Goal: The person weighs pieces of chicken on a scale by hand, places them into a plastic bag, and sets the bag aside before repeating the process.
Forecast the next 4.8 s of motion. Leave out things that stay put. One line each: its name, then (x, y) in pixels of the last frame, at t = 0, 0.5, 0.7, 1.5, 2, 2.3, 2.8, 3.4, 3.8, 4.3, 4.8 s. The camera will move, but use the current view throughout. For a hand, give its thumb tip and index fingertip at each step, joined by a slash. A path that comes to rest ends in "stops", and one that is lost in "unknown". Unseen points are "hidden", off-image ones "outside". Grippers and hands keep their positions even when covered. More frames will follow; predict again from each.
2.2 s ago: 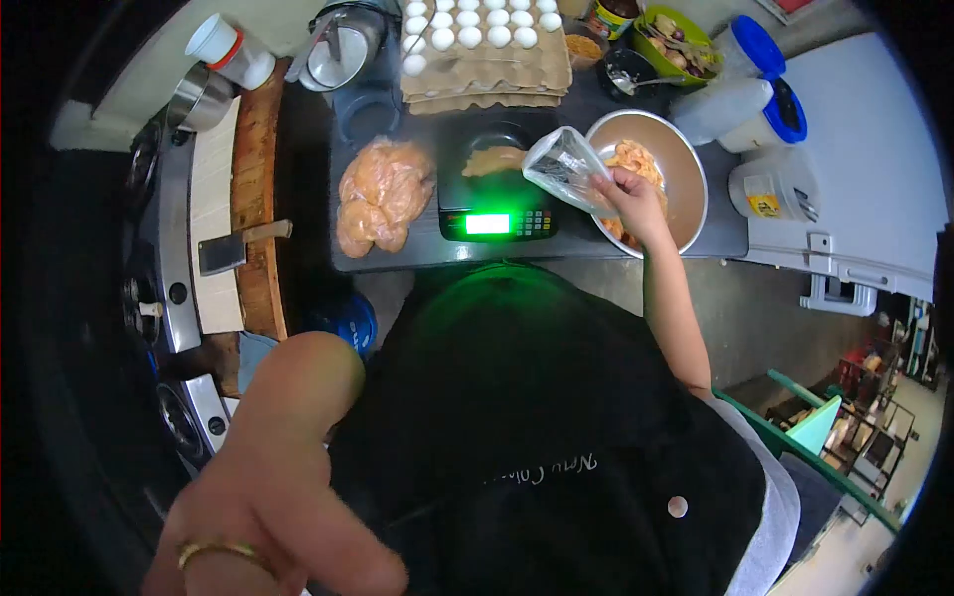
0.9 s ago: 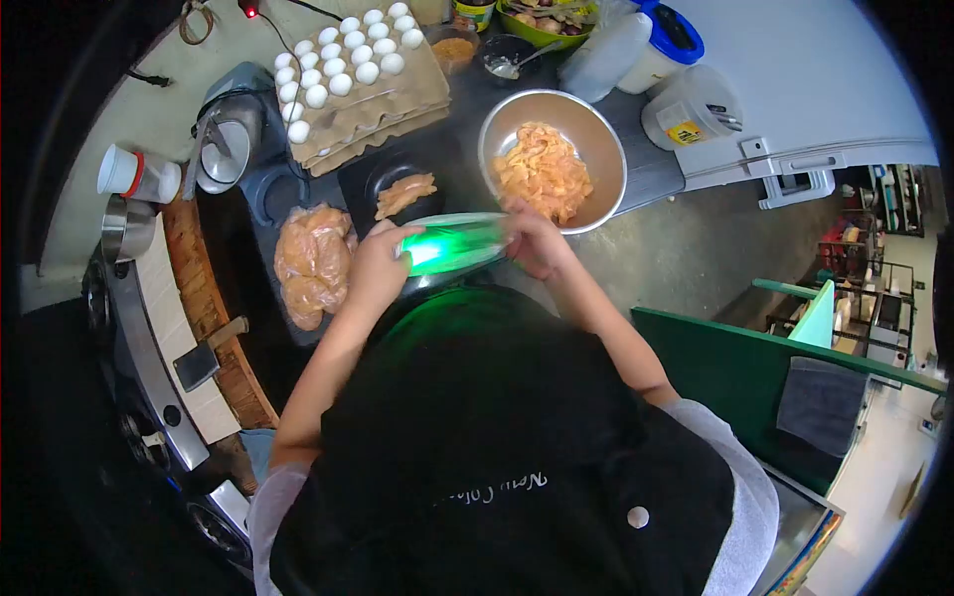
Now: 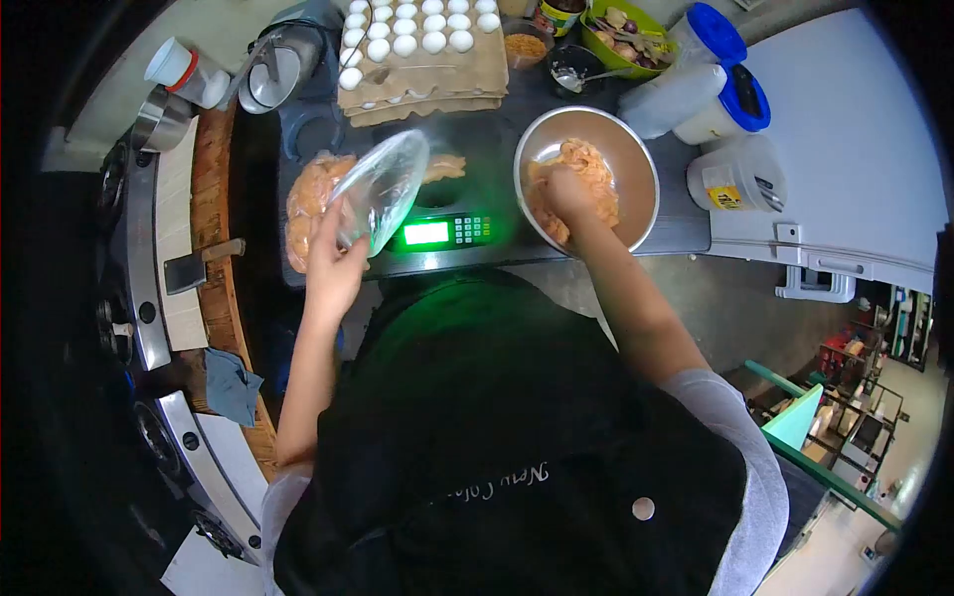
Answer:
clear plastic bag: (380, 189) (345, 182) (339, 180) (324, 188) (359, 198) (368, 207) (378, 207) (330, 201) (326, 198) (401, 232) (381, 252)
left hand: (364, 235)/(347, 192) (318, 226)/(310, 180) (310, 224)/(305, 177) (295, 225)/(291, 180) (331, 236)/(322, 194) (345, 247)/(327, 205) (351, 247)/(334, 205) (306, 237)/(295, 199) (302, 230)/(292, 191) (364, 253)/(364, 213) (351, 277)/(350, 239)
right hand: (543, 182)/(541, 180) (604, 169)/(608, 166) (610, 168)/(615, 159) (555, 161)/(557, 157) (549, 174)/(546, 166) (550, 169)/(554, 169) (547, 173)/(551, 166) (526, 166)/(531, 157) (446, 153)/(454, 138) (586, 199)/(581, 194) (541, 180)/(543, 175)

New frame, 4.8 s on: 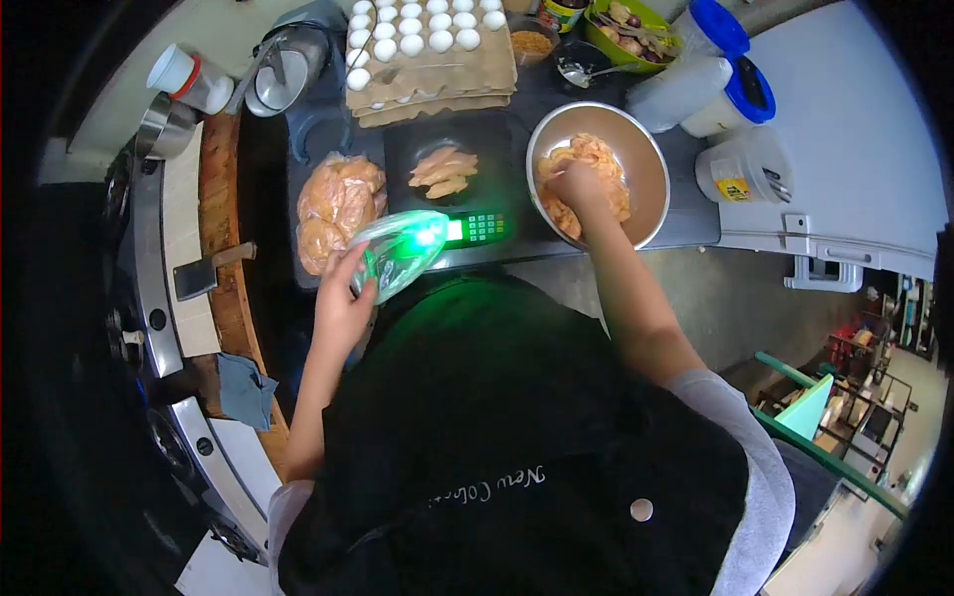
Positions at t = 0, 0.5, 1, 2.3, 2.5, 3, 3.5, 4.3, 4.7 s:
clear plastic bag: (398, 252) (347, 242) (348, 217) (395, 223) (410, 228) (415, 226) (381, 228) (361, 218) (376, 215)
left hand: (368, 278)/(366, 240) (325, 271)/(317, 238) (321, 241)/(319, 206) (369, 252)/(363, 214) (382, 256)/(375, 219) (387, 257)/(381, 217) (357, 255)/(350, 220) (338, 245)/(332, 210) (352, 241)/(347, 204)
right hand: (553, 176)/(555, 171) (558, 170)/(558, 167) (576, 166)/(586, 167) (590, 205)/(604, 199) (603, 194)/(606, 194) (632, 181)/(629, 166) (581, 152)/(585, 136) (601, 169)/(602, 168) (607, 201)/(611, 198)

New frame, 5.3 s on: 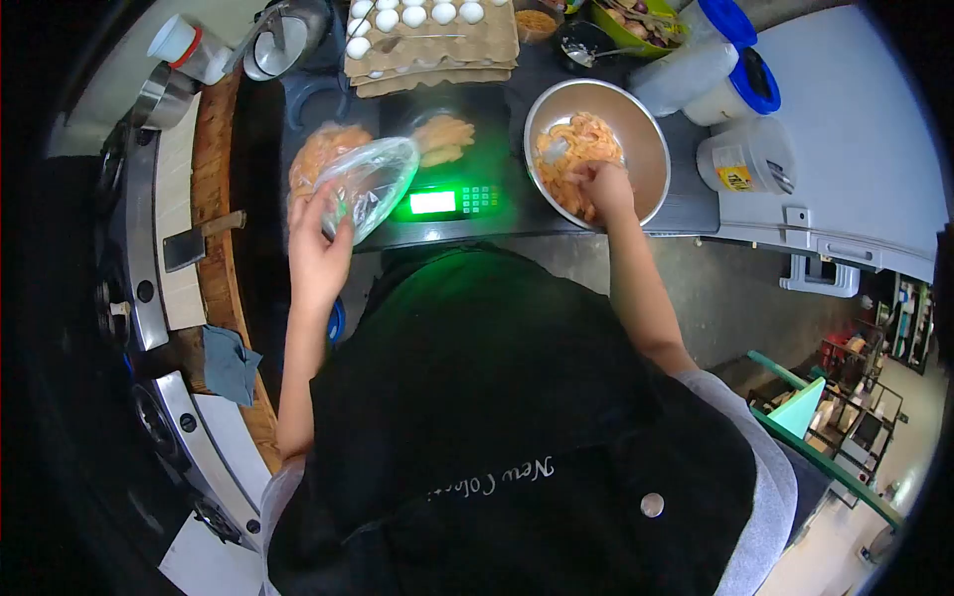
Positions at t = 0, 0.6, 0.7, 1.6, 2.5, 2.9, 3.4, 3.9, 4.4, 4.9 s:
clear plastic bag: (368, 186) (357, 177) (346, 171) (303, 177) (436, 140) (457, 144) (438, 135) (444, 135) (437, 135) (441, 128)
portion of raw chicken strips: (443, 139) (443, 139) (443, 139) (426, 140) (479, 108) (500, 83) (434, 136) (443, 137) stops
left hand: (341, 219)/(334, 176) (334, 203)/(326, 167) (324, 200)/(318, 162) (283, 201)/(280, 165) (415, 153)/(420, 123) (429, 148)/(437, 119) (420, 154)/(423, 119) (423, 150)/(429, 116) (391, 112)/(389, 91) (365, 111)/(367, 106)
right hand: (573, 173)/(583, 166) (594, 177)/(599, 175) (593, 178)/(598, 175) (432, 155)/(423, 128) (478, 122)/(477, 94) (503, 91)/(502, 73) (439, 139)/(434, 122) (479, 110)/(485, 110) (483, 103)/(493, 101) (497, 101)/(502, 98)

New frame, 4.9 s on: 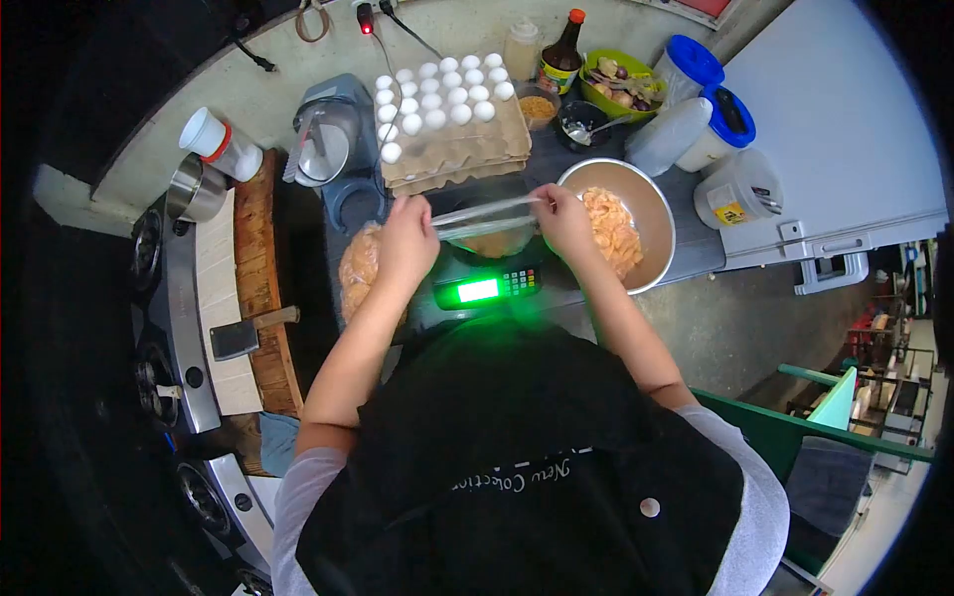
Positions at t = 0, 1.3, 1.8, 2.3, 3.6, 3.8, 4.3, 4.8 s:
clear plastic bag: (486, 229) (509, 224) (490, 262) (488, 257) (506, 259) (506, 260) (512, 270) (506, 280)
portion of raw chicken strips: (489, 241) hidden (463, 281) hidden hidden (505, 263) (502, 278) (491, 289)
left hand: (421, 220)/(422, 215) (454, 243)/(461, 237) (480, 260)/(480, 256) (477, 258)/(476, 256) (498, 250)/(500, 243) (500, 258)/(501, 250) (494, 277)/(498, 268) (487, 276)/(495, 263)
right hand: (527, 199)/(530, 195) (599, 183)/(595, 171) (519, 257)/(510, 248) (507, 248)/(500, 225) (517, 288)/(508, 280) (538, 256)/(534, 254) (575, 206)/(567, 207) (508, 269)/(498, 261)

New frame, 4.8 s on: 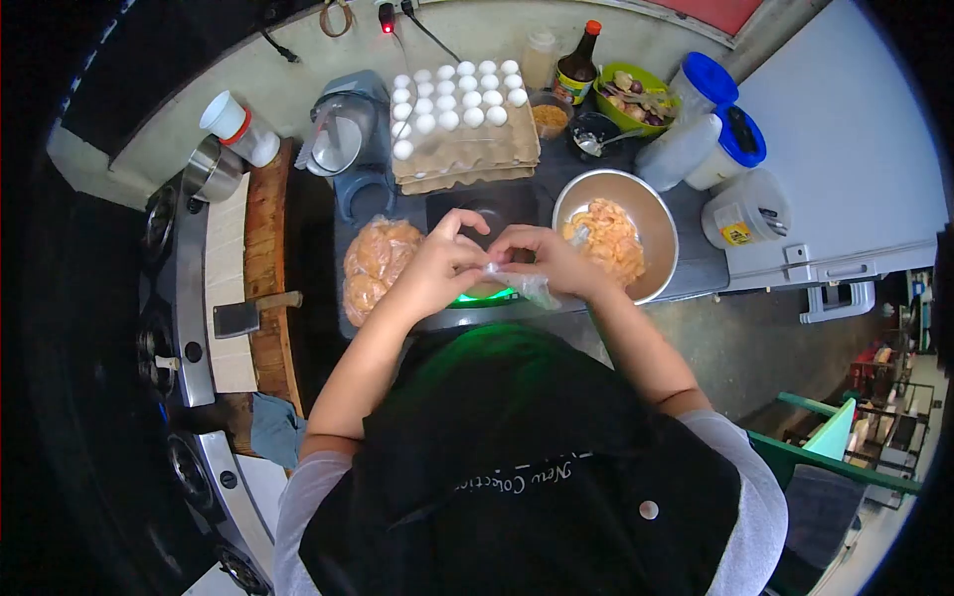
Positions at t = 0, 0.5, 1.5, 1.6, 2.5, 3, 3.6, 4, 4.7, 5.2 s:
clear plastic bag: (499, 279) (479, 267) (489, 285) (491, 286) (521, 279) (500, 253) (479, 252) (451, 272) (382, 280) (386, 249)
portion of raw chicken strips: (484, 286) (480, 270) (494, 290) (497, 292) (521, 285) (500, 253) (479, 252) (451, 275) (382, 285) (386, 249)
left hand: (481, 273)/(490, 261) (483, 249)/(480, 236) (494, 265)/(491, 249) (497, 268)/(495, 251) (511, 281)/(512, 266) (483, 236)/(486, 225) (485, 239)/(477, 233) (427, 230)/(453, 243) (365, 237)/(386, 250) (393, 241)/(391, 230)
right hand: (503, 268)/(493, 260) (499, 260)/(493, 245) (507, 264)/(502, 254) (508, 268)/(504, 255) (525, 248)/(527, 243) (503, 268)/(493, 219) (487, 233)/(483, 244) (433, 257)/(455, 248) (378, 260)/(391, 260) (427, 269)/(433, 265)

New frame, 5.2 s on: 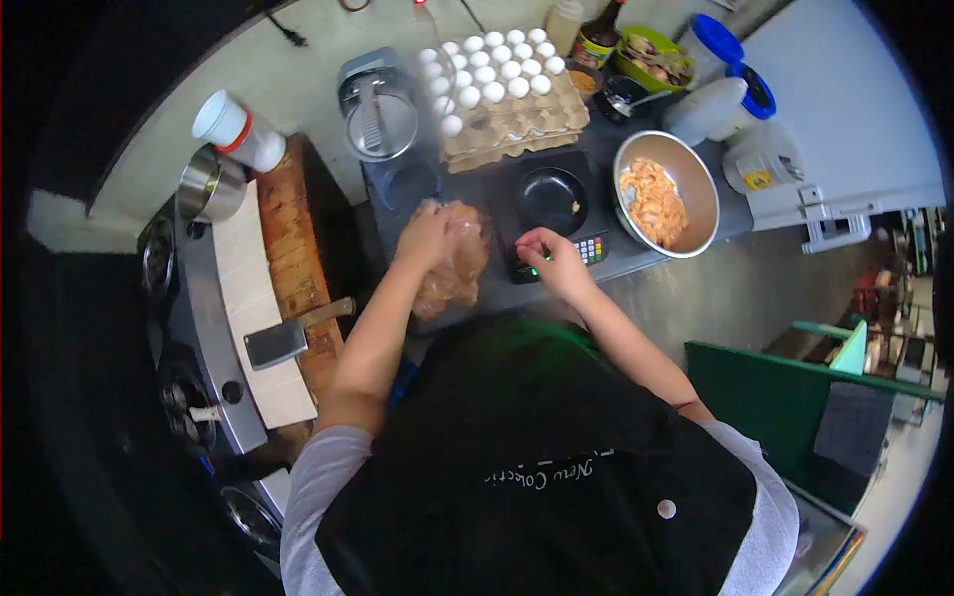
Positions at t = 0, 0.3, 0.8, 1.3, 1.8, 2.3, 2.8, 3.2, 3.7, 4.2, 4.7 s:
clear plastic bag: hidden hidden hidden hidden hidden hidden (761, 94) (774, 99) (780, 191) (647, 198) (578, 211)
left hand: (465, 223)/(456, 212) (461, 244)/(448, 210) (466, 237)/(449, 204) (545, 246)/(542, 237) (735, 137)/(737, 126) (757, 89)/(745, 81) (772, 74)/(761, 68) (785, 73)/(779, 63) (774, 217)/(780, 210) (584, 136)/(582, 149) (558, 226)/(556, 217)
right hand: (521, 247)/(522, 242) (537, 257)/(537, 253) (576, 254)/(571, 245) (673, 203)/(666, 197) (684, 229)/(680, 214) (752, 280)/(752, 270) (756, 262)/(755, 250) (751, 262)/(749, 251) (765, 217)/(786, 190) (696, 210)/(695, 215) (580, 230)/(597, 199)

